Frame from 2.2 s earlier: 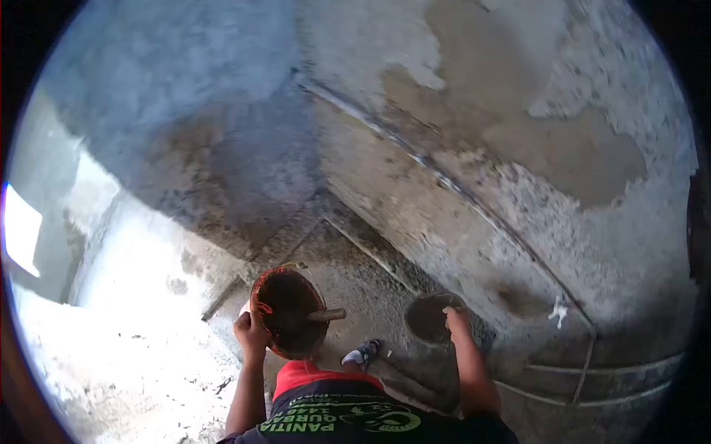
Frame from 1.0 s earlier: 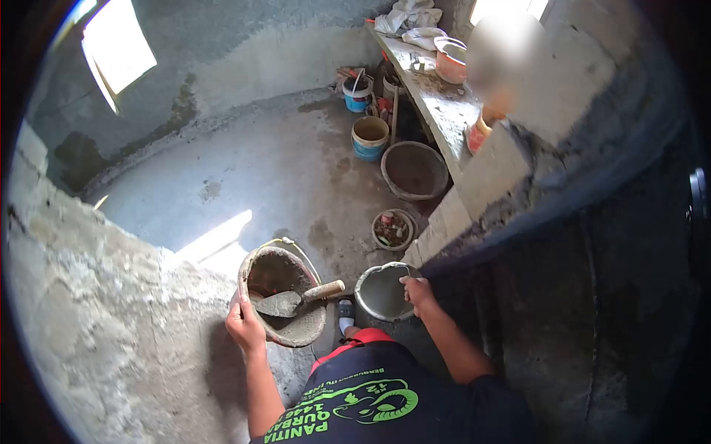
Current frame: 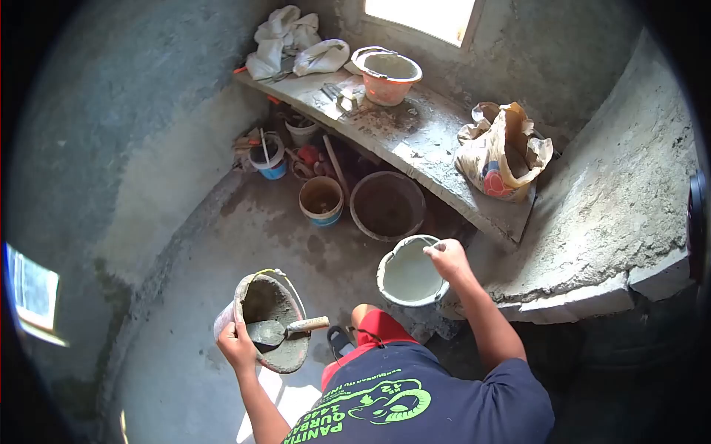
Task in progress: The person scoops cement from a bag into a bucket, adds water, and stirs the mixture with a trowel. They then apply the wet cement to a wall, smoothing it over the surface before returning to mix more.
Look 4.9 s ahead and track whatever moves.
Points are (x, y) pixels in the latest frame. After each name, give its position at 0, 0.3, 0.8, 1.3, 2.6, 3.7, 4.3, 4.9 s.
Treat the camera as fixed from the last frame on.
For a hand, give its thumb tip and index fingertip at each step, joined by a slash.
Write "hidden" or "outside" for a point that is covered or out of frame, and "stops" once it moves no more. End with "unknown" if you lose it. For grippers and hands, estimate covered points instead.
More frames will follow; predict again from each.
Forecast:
orange cement bucket with yellow handle: (264, 322) (266, 237) (287, 131) (290, 81) (374, 84) (432, 110) (443, 145) (474, 294)
trowel with wooden handle: (284, 331) (286, 244) (303, 137) (302, 87) (393, 96) (452, 125) (452, 166) (465, 324)
grey-green water bucket: (413, 272) (421, 208) (436, 111) (443, 88) (447, 95) stops
left hand: (236, 317)/(237, 339) (228, 236)/(231, 254) (251, 121)/(252, 135) (265, 71)/(258, 80) (342, 64)/(345, 71) (397, 89)/(403, 96) (421, 114)/(412, 120) (483, 251)/(464, 246)
right hand: (426, 251)/(435, 263) (440, 165)/(440, 175) (448, 72)/(453, 79) (453, 59)/(457, 64) (435, 118)/(425, 125) (477, 138)/(463, 137) (478, 199)/(466, 198) (471, 366)/(458, 354)

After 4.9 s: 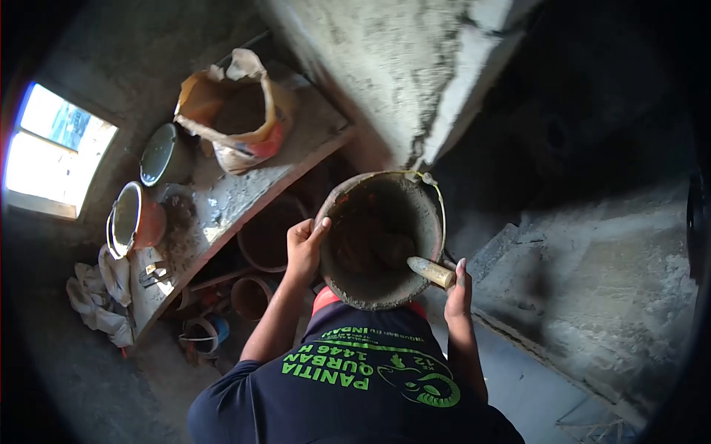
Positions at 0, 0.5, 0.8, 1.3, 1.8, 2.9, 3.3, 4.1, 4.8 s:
orange cement bucket with yellow handle: (380, 239) (517, 208) (561, 162) (586, 84) (585, 58) (543, 17) outside outside outside
trowel with wooden handle: (411, 262) (538, 234) (566, 186) (575, 99) (576, 61) (549, 22) (527, 3) outside outside
left hand: (329, 219)/(316, 243) (491, 175)/(479, 197) (557, 126)/(545, 138) (577, 64)/(567, 65) (573, 32)/(566, 35) outside outside outside outside
right hand: (464, 262)/(444, 259) (572, 249)/(550, 240) (583, 216)/(570, 207) (584, 117)/(583, 112) (582, 84)/(581, 70) (561, 41)/(557, 34) (537, 20)/(535, 16) (514, 5)/outside outside

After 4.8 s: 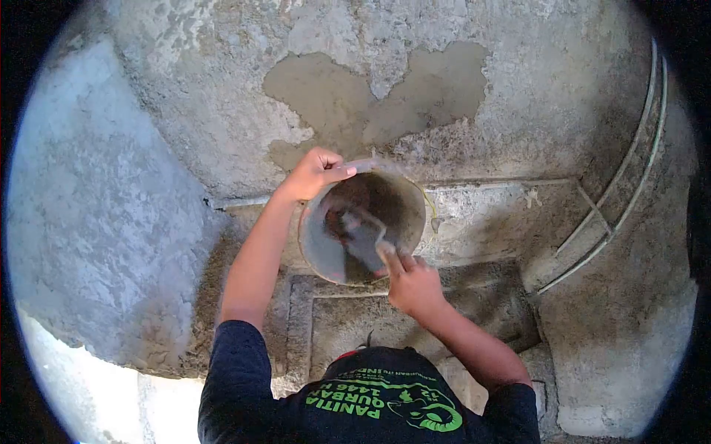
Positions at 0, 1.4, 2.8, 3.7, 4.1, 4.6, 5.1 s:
orange cement bucket with yellow handle: (362, 222) (375, 228) (357, 240) (323, 275) (294, 304) (274, 309) (278, 301)
trowel with wooden handle: (377, 229) (387, 231) (347, 258) (380, 239) (438, 256) (393, 319) (393, 210)
left hand: (355, 171)/(324, 178) (370, 173)/(336, 178) (347, 200)/(321, 209) (287, 245)/(277, 261) (267, 288)/(262, 301) (242, 303)/(240, 317) (248, 289)/(244, 302)
right hand: (393, 276)/(389, 246) (394, 283)/(393, 254) (369, 273)/(367, 263) (429, 249)/(422, 225) (440, 212)/(450, 187) (393, 326)/(398, 337) (390, 232)/(395, 237)

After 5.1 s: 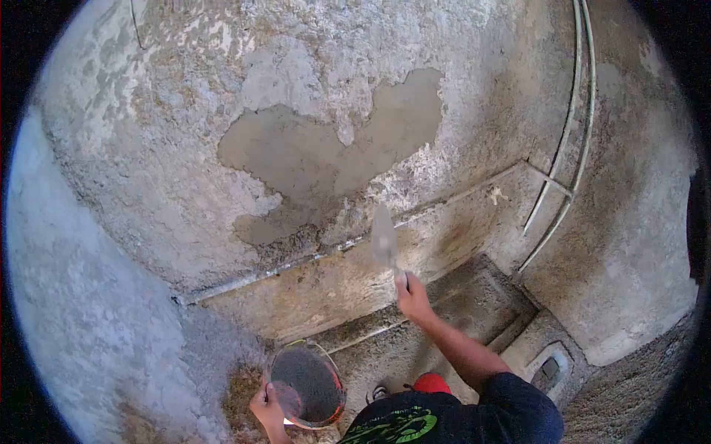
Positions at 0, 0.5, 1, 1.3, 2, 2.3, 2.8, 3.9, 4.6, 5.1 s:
orange cement bucket with yellow handle: (304, 385) (312, 371) (325, 346) (334, 337) (320, 363) (322, 366) (323, 367) (320, 374) (320, 379) (307, 372)
trowel with wooden handle: (390, 255) (357, 178) (378, 162) (403, 193) (375, 230) (383, 167) (379, 181) (374, 178) (417, 330) (389, 339)
left hand: (268, 386)/(269, 400) (281, 383)/(277, 378) (291, 356)/(297, 367) (294, 349)/(300, 365) (283, 373)/(291, 391) (285, 373)/(293, 391) (285, 375)/(291, 393) (284, 379)/(290, 386) (284, 387)/(292, 399) (274, 369)/(277, 374)
right hand: (397, 278)/(400, 280) (366, 203)/(376, 194) (392, 188)/(396, 173) (403, 216)/(409, 209) (388, 247)/(394, 240) (389, 194)/(395, 189) (383, 204)/(391, 197) (378, 206)/(386, 200) (422, 343)/(430, 343) (406, 371)/(404, 358)

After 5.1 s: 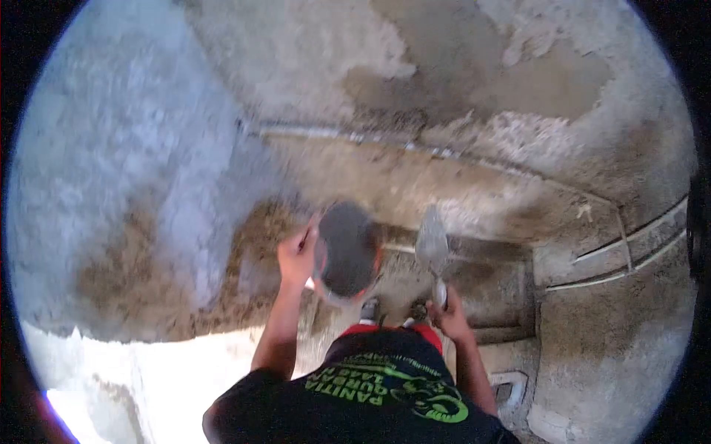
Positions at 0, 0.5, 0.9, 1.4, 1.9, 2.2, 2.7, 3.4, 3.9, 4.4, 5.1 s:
orange cement bucket with yellow handle: (345, 251) (394, 312) (434, 365) (439, 402) (335, 434) (286, 434) (301, 422) (348, 383) (316, 395) (267, 430) outside
trowel with wooden handle: (434, 264) (413, 278) (434, 354) (443, 371) (348, 433) (351, 433) (595, 419) (402, 318) (407, 301) (337, 355) (286, 402)
left hand: (314, 232)/(314, 238) (367, 290)/(346, 315) (413, 341)/(394, 363) (444, 377)/(424, 387) (304, 423)/(291, 426) (246, 430)/(244, 437) (266, 416)/(263, 428) (309, 405)/(308, 412) (282, 406)/(290, 423) (248, 436)/(260, 443) outside
right hand: (430, 305)/(434, 291) (432, 321)/(427, 295) (434, 378)/(432, 376) (450, 395)/(450, 388) (387, 440)/(373, 428) (396, 443)/(379, 434) (558, 421)/(572, 402) (406, 340)/(410, 336) (420, 321)/(423, 305) (352, 374)/(357, 366) (303, 416)/(307, 403)

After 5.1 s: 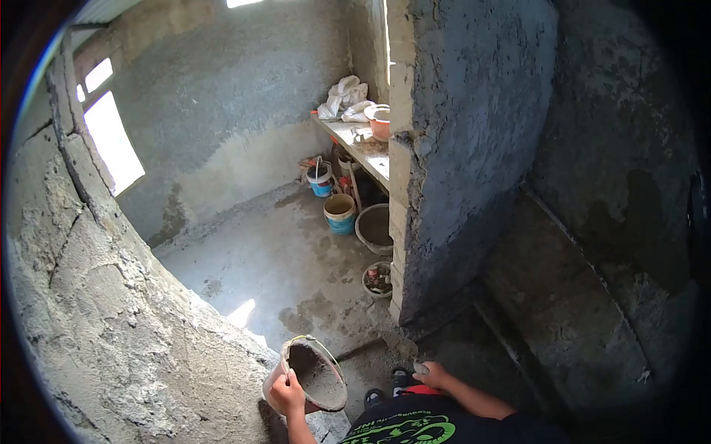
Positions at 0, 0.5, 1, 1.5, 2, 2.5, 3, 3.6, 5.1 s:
orange cement bucket with yellow handle: (308, 376) (332, 365) (400, 330) (484, 310) (510, 327) (504, 328) (418, 322) (328, 291) (325, 197)
trowel with wooden handle: (409, 357) (398, 343) (454, 323) (503, 325) (533, 346) (521, 350) (458, 339) (365, 310) (349, 214)
left hand: (290, 372)/(291, 386) (312, 358)/(310, 373) (386, 315)/(384, 328) (465, 293)/(457, 308) (501, 304)/(489, 315) (495, 304)/(481, 314) (406, 301)/(394, 313) (316, 279)/(313, 295) (308, 185)/(305, 196)
right hand: (412, 378)/(419, 372) (403, 368)/(408, 358) (458, 345)/(460, 342) (502, 346)/(502, 345) (524, 364)/(521, 368) (513, 369)/(512, 370) (450, 361)/(456, 357) (375, 334)/(381, 319) (352, 228)/(356, 222)

